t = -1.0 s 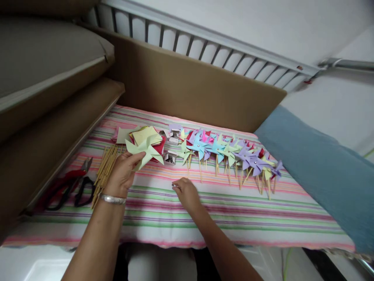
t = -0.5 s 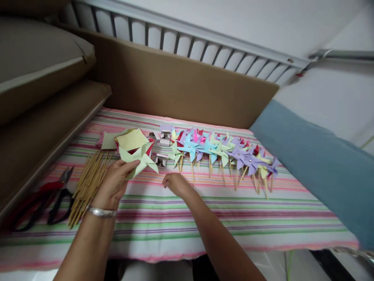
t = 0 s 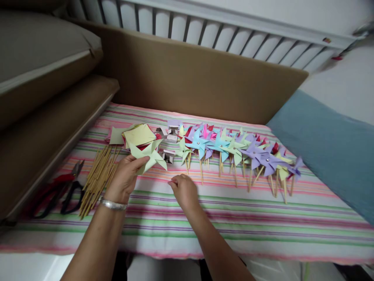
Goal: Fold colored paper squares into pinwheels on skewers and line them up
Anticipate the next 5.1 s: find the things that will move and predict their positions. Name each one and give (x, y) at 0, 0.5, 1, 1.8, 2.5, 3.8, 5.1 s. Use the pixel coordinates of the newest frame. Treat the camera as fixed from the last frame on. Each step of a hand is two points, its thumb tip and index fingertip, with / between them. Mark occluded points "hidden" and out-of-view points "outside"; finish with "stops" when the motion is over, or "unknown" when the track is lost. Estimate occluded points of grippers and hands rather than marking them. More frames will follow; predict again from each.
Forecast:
pale green paper pinwheel: (150, 155) (158, 157) (180, 161) (177, 161) (178, 162) stops
small metal pin: (169, 183) (183, 167) (183, 165) (179, 166) hidden hidden hidden
left hand: (153, 156)/(150, 151) (161, 157)/(159, 153) (182, 162)/(180, 157) (181, 163)/(179, 158) (181, 164)/(180, 160) (180, 165)/(179, 160) (182, 167)/(181, 163)
right hand: (172, 182)/(171, 183) (184, 167)/(182, 169) (185, 165)/(183, 167) (183, 165)/(180, 167) (183, 166)/(180, 167) (181, 165)/(179, 169) (183, 166)/(183, 168)

